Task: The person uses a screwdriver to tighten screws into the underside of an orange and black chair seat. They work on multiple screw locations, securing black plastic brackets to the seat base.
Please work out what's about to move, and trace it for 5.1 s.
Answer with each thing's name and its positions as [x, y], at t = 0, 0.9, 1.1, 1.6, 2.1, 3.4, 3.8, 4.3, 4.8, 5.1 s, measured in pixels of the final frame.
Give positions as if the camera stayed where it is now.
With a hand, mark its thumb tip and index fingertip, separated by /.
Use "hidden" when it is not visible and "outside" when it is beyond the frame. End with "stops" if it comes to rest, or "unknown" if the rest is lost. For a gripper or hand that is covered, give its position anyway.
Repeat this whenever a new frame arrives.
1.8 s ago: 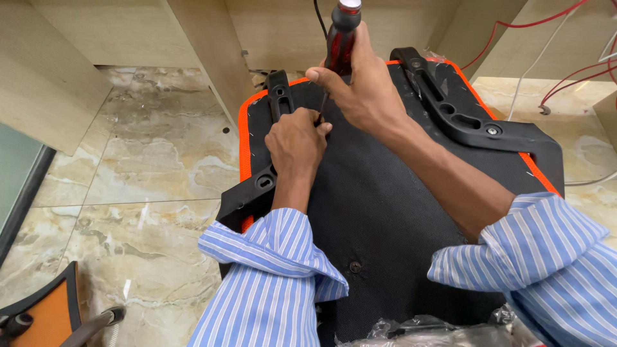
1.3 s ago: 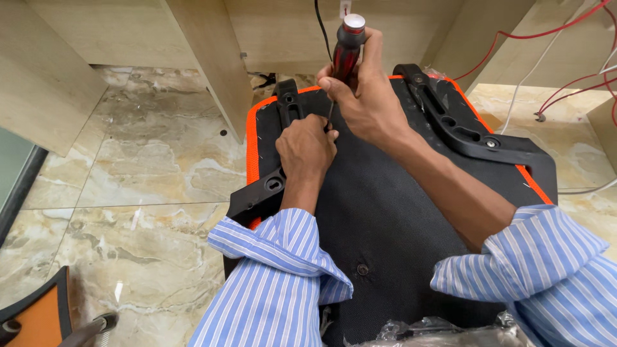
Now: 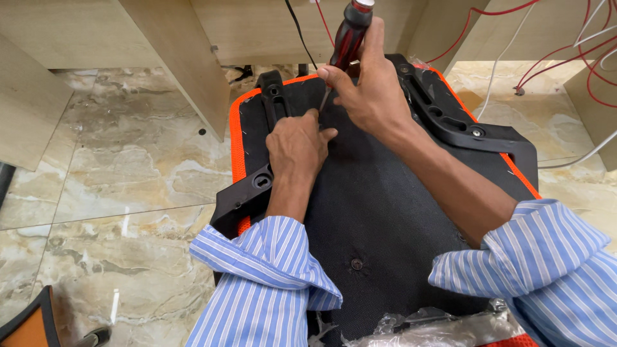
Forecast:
red and black screwdriver: [343, 55] [334, 60] [332, 64] [337, 59] [342, 59] [334, 62] [333, 60] [325, 56] [316, 62] [332, 55]
left hand: [332, 132]/[313, 124] [326, 118]/[314, 126] [326, 119]/[313, 128] [249, 87]/[277, 97] [305, 79]/[297, 111] [328, 114]/[319, 122] [330, 118]/[313, 122] [322, 116]/[315, 117] [331, 117]/[319, 119] [337, 106]/[334, 111]
right hand: [320, 68]/[355, 32] [311, 63]/[342, 2] [326, 73]/[338, 8] [325, 62]/[341, 11] [334, 59]/[347, 16] [320, 45]/[339, 9] [326, 44]/outside [335, 42]/outside [321, 40]/outside [319, 38]/outside

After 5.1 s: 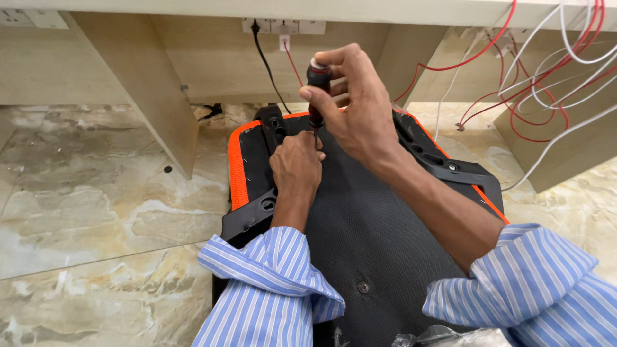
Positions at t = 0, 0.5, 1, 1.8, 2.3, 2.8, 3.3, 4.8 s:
red and black screwdriver: [317, 104] [332, 104] [350, 112] [340, 110] [329, 108] [329, 107] [327, 105] [323, 106]
left hand: [317, 145]/[315, 150] [328, 150]/[322, 148] [334, 150]/[326, 150] [337, 152]/[324, 149] [330, 151]/[319, 152] [326, 150]/[317, 153] [318, 153]/[315, 154] [322, 154]/[313, 153]
right hand: [306, 90]/[323, 60] [333, 92]/[345, 67] [352, 104]/[369, 80] [344, 106]/[353, 80] [321, 98]/[341, 81] [322, 90]/[340, 78] [325, 95]/[334, 70] [329, 88]/[327, 67]

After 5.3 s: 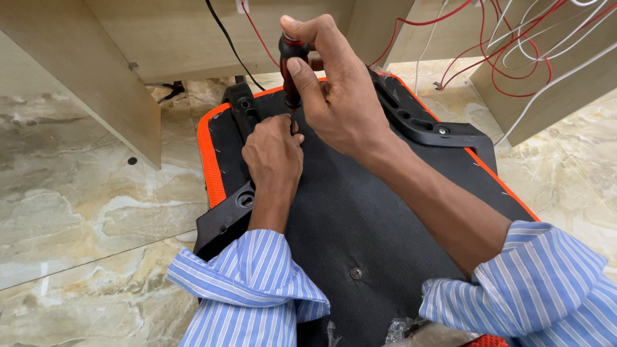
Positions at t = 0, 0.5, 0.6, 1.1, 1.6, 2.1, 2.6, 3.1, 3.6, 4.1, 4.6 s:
red and black screwdriver: [292, 84] [295, 83] [294, 84] [300, 78] [287, 77] [279, 80] [285, 80] [284, 79] [289, 79] [295, 76] [288, 79]
left hand: [303, 134]/[291, 135] [298, 133]/[289, 132] [299, 134]/[288, 131] [298, 135]/[289, 132] [300, 130]/[287, 131] [287, 138]/[287, 125] [293, 135]/[284, 133] stops
right hand: [293, 63]/[287, 29] [296, 61]/[293, 22] [295, 64]/[292, 26] [290, 62]/[302, 27] [289, 54]/[279, 17] [275, 71]/[277, 19] [280, 72]/[294, 34] [278, 80]/[284, 28] [281, 79]/[289, 27] [278, 82]/[298, 24] [266, 87]/[280, 25]

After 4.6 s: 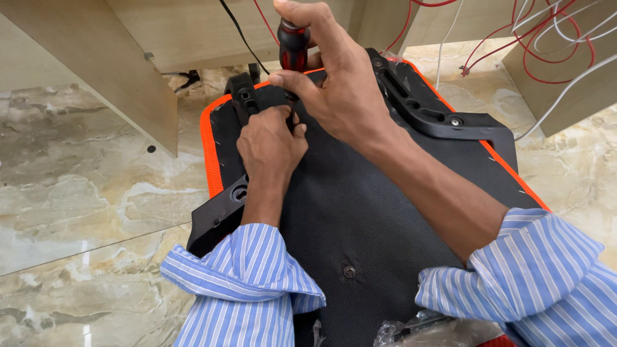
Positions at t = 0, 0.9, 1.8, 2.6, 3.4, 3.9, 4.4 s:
right hand: [270, 76]/[282, 9] [304, 49]/[310, 8] [289, 50]/outside [292, 68]/[313, 18] [296, 62]/[304, 14] [305, 76]/[310, 16] [289, 78]/[293, 2]

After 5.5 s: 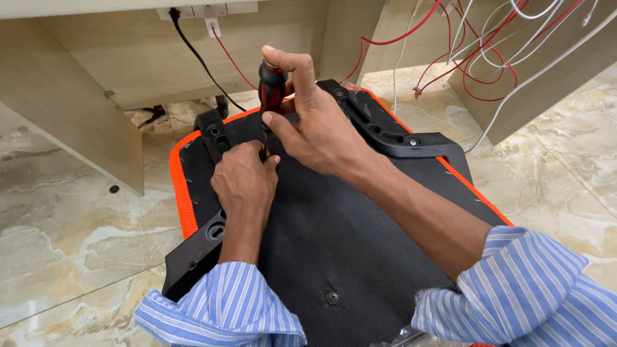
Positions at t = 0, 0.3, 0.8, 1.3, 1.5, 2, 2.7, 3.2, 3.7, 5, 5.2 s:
red and black screwdriver: [270, 106] [260, 116] [257, 115] [269, 107] [263, 111] [267, 107] [264, 110] [251, 110] [251, 114] [263, 113] [263, 114]
left hand: [278, 159]/[263, 158] [271, 149]/[259, 159] [274, 156]/[264, 154] [274, 159]/[263, 156] [271, 157]/[264, 154] [279, 159]/[263, 163] [265, 160]/[263, 158] [265, 151]/[264, 161] [274, 164]/[257, 166] [245, 162]/[246, 150] [248, 157]/[251, 156]
right hand: [269, 117]/[270, 48] [260, 135]/[251, 66] [264, 123]/[241, 68] [268, 111]/[268, 55] [262, 115]/[254, 62] [267, 105]/[264, 55] [266, 109]/[256, 58] [252, 90]/[233, 43] [247, 95]/[257, 65] [256, 94]/[272, 68] [257, 95]/[270, 67]

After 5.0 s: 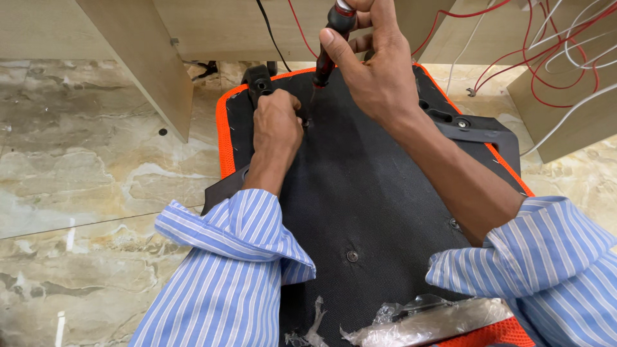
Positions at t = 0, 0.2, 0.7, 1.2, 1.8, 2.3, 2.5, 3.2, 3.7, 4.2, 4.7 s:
handful of black screws: hidden hidden hidden hidden [285, 155] [279, 122] [285, 131] hidden hidden hidden hidden
left hand: [295, 116]/[296, 105] [297, 112]/[300, 112] [297, 115]/[300, 116] [308, 142]/[308, 133] [313, 106]/[323, 102] [253, 76]/[274, 98] [281, 67]/[297, 88] [304, 112]/[304, 108] [308, 106]/[308, 111] [308, 115]/[305, 120] [324, 113]/[307, 114]
right hand: [325, 36]/[344, 12] [326, 38]/[344, 9] [344, 40]/[361, 12] [341, 43]/[360, 4] [346, 48]/outside [337, 44]/[344, 1] [330, 46]/[347, 7] [316, 33]/[342, 2] [333, 36]/[348, 8] [322, 26]/[329, 5] [306, 46]/[334, 13]

